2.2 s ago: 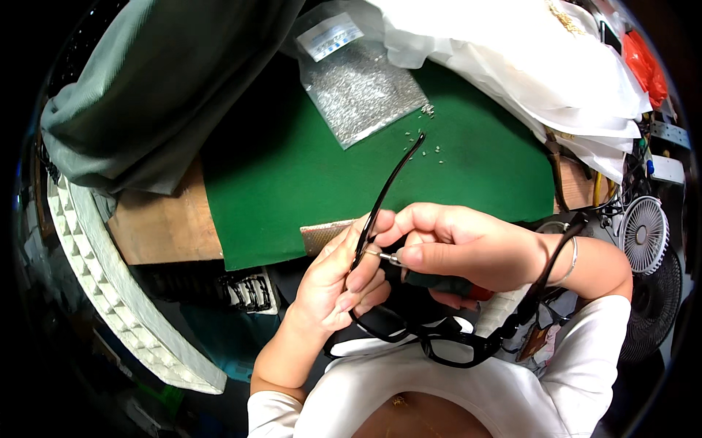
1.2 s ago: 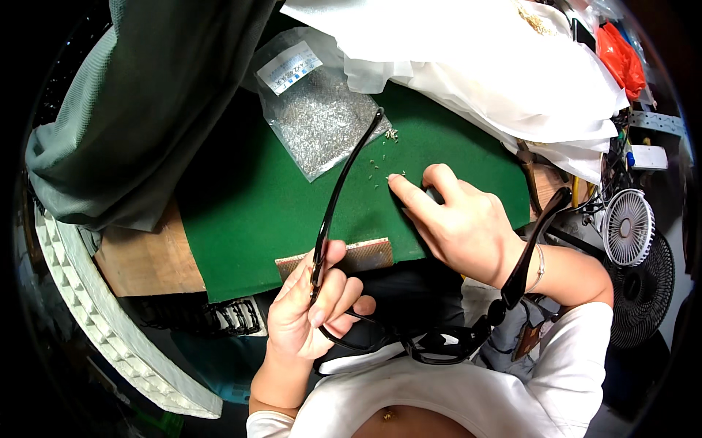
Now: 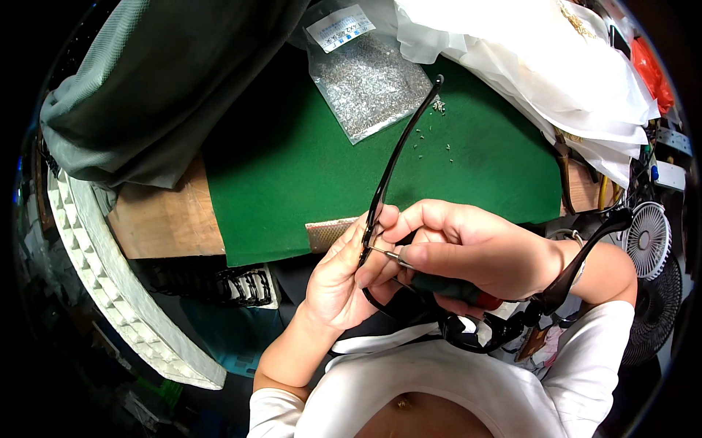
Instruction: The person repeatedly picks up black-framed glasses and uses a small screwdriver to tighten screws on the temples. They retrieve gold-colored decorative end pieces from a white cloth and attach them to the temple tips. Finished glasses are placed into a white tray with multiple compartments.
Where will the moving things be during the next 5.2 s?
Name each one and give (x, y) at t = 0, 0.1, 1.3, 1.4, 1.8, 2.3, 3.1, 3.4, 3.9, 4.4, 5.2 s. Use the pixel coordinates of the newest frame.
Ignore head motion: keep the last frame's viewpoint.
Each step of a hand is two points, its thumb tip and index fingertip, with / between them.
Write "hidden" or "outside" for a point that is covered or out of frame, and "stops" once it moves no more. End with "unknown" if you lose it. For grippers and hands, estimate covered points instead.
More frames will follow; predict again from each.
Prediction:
black glasses frame: (437, 315) (434, 316) (276, 276) (266, 278) (278, 264) (270, 264) (265, 263) (260, 243) (230, 224) (261, 238) (331, 266)
small green electric screwdriver: (441, 285) (438, 285) (541, 43) (547, 40) hidden hidden (519, 281) (475, 252) (517, 274) (516, 268) (511, 244)
thin white cover sheet: (532, 60) (532, 60) (532, 60) outside hidden hidden (501, 265) (448, 259) (490, 249) hidden hidden
left hand: (346, 234)/(385, 206) (345, 232)/(387, 204) (275, 326)/(256, 297) (259, 319)/(251, 290) (274, 298)/(263, 235) (271, 283)/(261, 236) (224, 292)/(222, 235) (212, 270)/(213, 214) (211, 231)/(198, 205) (247, 207)/(214, 169) (340, 325)/(304, 295)
right hand: (412, 252)/(400, 251) (410, 252)/(397, 250) (522, 42)/(529, 36) (531, 41)/(537, 39) unknown

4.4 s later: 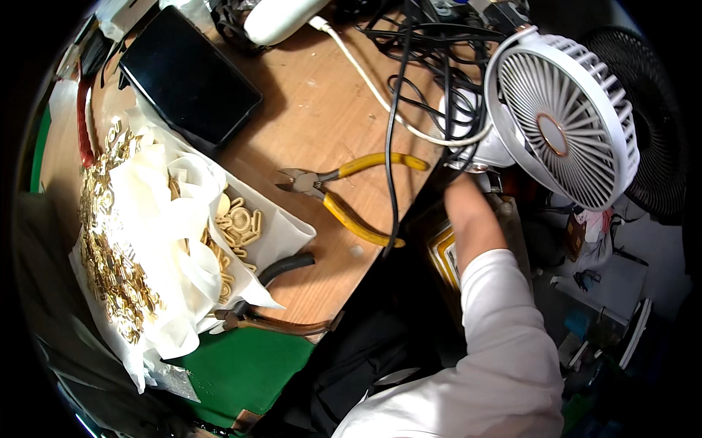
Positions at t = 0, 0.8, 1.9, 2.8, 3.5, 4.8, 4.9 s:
small green electric screwdriver: (421, 302) (295, 395) outside (223, 381) (231, 377) outside outside
left hand: (207, 437)/(189, 431) outside outside outside outside (235, 436)/(233, 422) (235, 435)/(234, 421)
right hand: (437, 139)/(441, 136) (296, 406)/(295, 396) outside (241, 391)/(203, 369) (245, 384)/(218, 378) outside outside

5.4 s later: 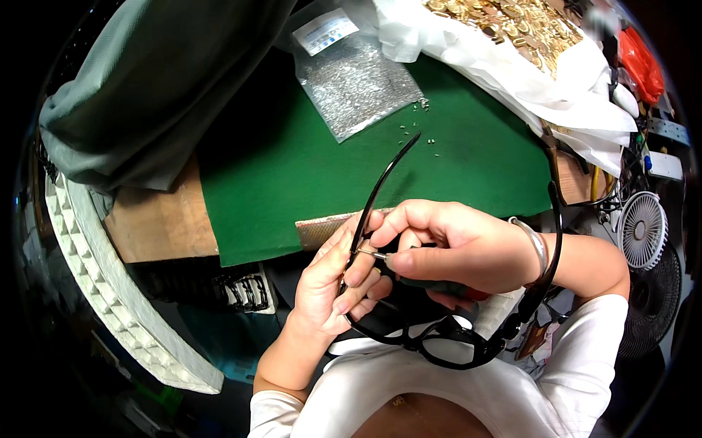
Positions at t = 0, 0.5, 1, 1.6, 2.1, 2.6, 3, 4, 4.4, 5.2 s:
black glasses frame: (410, 342) (414, 324) (404, 334) (414, 325) (421, 321) (423, 273) (190, 253) (145, 238) (125, 231) (125, 231)
small green electric screwdriver: (430, 280) (459, 166) (458, 167) (418, 284) (423, 285) (428, 238) (420, 186) (450, 176) (545, 72) (557, 29)
gold temple ornament: (346, 274) (314, 288) (317, 268) (337, 243) (345, 243) (352, 246) hidden hidden hidden hidden
left hand: (337, 230)/(375, 214) (300, 284)/(340, 228) (303, 243)/(357, 211) (325, 235)/(366, 206) (332, 230)/(370, 203) (361, 252)/(349, 207) (138, 271)/(133, 254) unknown
right hand: (401, 262)/(384, 253) (435, 186)/(426, 159) (445, 186)/(429, 155) (394, 266)/(369, 269) (392, 258)/(376, 255) (411, 229)/(401, 218) (415, 194)/(410, 178) (427, 188)/(421, 162) (529, 71)/(535, 66) (528, 37)/(533, 36)

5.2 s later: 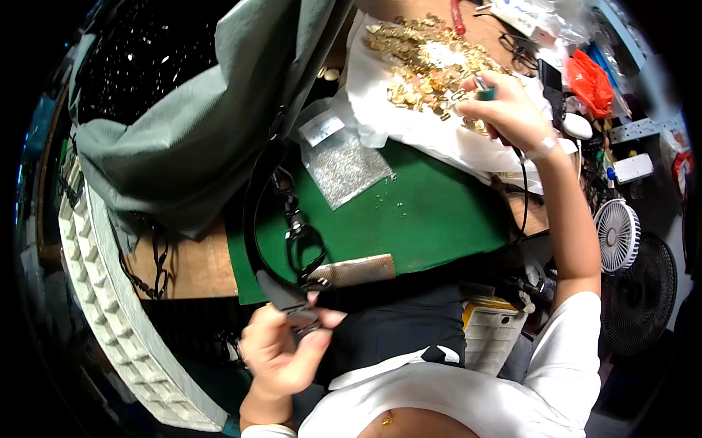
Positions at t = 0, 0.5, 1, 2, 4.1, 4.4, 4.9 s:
black glasses frame: (302, 279) (325, 283) (328, 278) (330, 317) (398, 339) (416, 321) (399, 316)
small green electric screwdriver: (486, 94) (407, 260) (397, 244) (429, 200) (417, 291) (438, 213) (436, 213)
gold temple ornament: hidden (361, 286) (359, 291) hidden (338, 302) (334, 292) (330, 276)
left hand: (317, 328)/(299, 299) (367, 298)/(360, 273) (364, 292)/(364, 282) (223, 296)/(250, 306) (323, 268)/(358, 257) (336, 256)/(362, 273) (322, 273)/(345, 242)
right hand: (462, 110)/(469, 107) (366, 288)/(380, 272) (355, 284)/(359, 249) (414, 220)/(403, 196) (394, 274)/(379, 278) (427, 228)/(416, 208) (425, 228)/(413, 208)

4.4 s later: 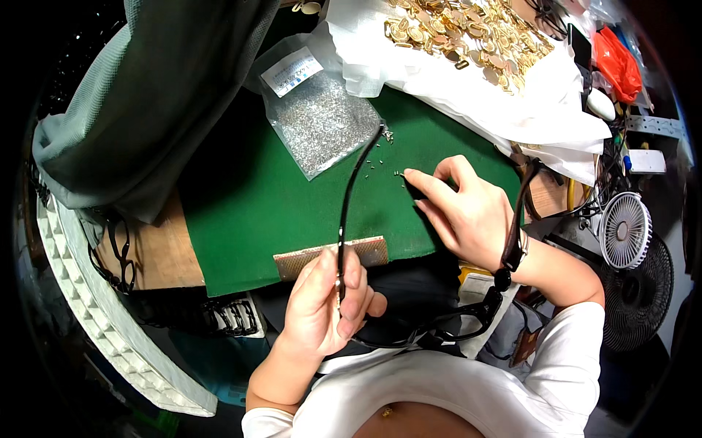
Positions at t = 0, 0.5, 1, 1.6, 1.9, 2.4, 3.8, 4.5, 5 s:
black glasses frame: (417, 334) (395, 326) (382, 338) (386, 337) (390, 333) (260, 271) (292, 262) (301, 276) (305, 277)
small green electric screwdriver: (448, 186) (443, 186) (413, 254) (392, 305) (395, 304) (418, 213) (448, 6) (412, 273) (402, 240)
gold temple ornament: (314, 292) (307, 274) (308, 260) (318, 269) (320, 266) hidden hidden hidden hidden
left hand: (314, 247)/(348, 270) (298, 269)/(325, 229) (301, 259)/(331, 227) (304, 263)/(341, 235) (305, 261)/(344, 234) (181, 244)/(196, 215) (340, 309)/(316, 274) (359, 301)/(345, 269) (355, 296)/(358, 284)
right hand: (431, 204)/(419, 179) (428, 202)/(415, 178) (404, 250)/(382, 241) (363, 282)/(347, 287) (365, 280)/(357, 276) (398, 228)/(394, 208) (423, 25)/(436, 19) (343, 306)/(359, 280) (340, 309)/(333, 241)

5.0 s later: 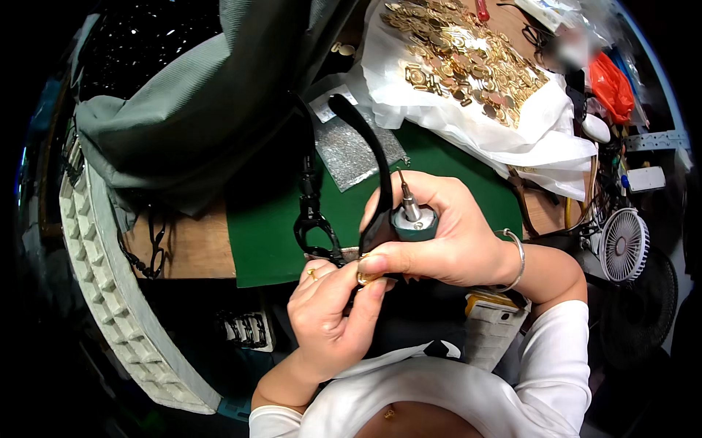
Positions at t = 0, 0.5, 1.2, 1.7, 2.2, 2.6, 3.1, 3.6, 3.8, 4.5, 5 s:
black glasses frame: (338, 258) (342, 276) (393, 322) (388, 344) (393, 345) (388, 335) (396, 318) (384, 333) (386, 339) (397, 336) (205, 285)
small green electric screwdriver: (415, 220) (440, 213) (433, 194) (393, 293) (405, 298) (440, 233) (448, 209) (416, 266) (390, 289) (404, 303) (408, 225)
gold temple ornament: (367, 275) (283, 293) hidden hidden hidden (321, 302) (324, 289) (327, 268) (330, 279) (342, 274) hidden
left hand: (377, 277)/(380, 266) (295, 308)/(280, 262) (307, 267)/(344, 238) (319, 266)/(353, 247) (331, 260)/(363, 244) (316, 261)/(339, 274) (306, 281)/(345, 245) (317, 263)/(354, 235) (321, 268)/(356, 240) (336, 260)/(368, 238) (163, 293)/(154, 279)
right hand: (369, 269)/(367, 221) (439, 224)/(429, 199) (431, 212)/(411, 188) (372, 283)/(355, 286) (380, 282)/(368, 276) (432, 244)/(420, 225) (438, 225)/(423, 203) (406, 266)/(388, 256) (373, 289)/(359, 295) (378, 286)/(370, 280) (396, 232)/(390, 214)

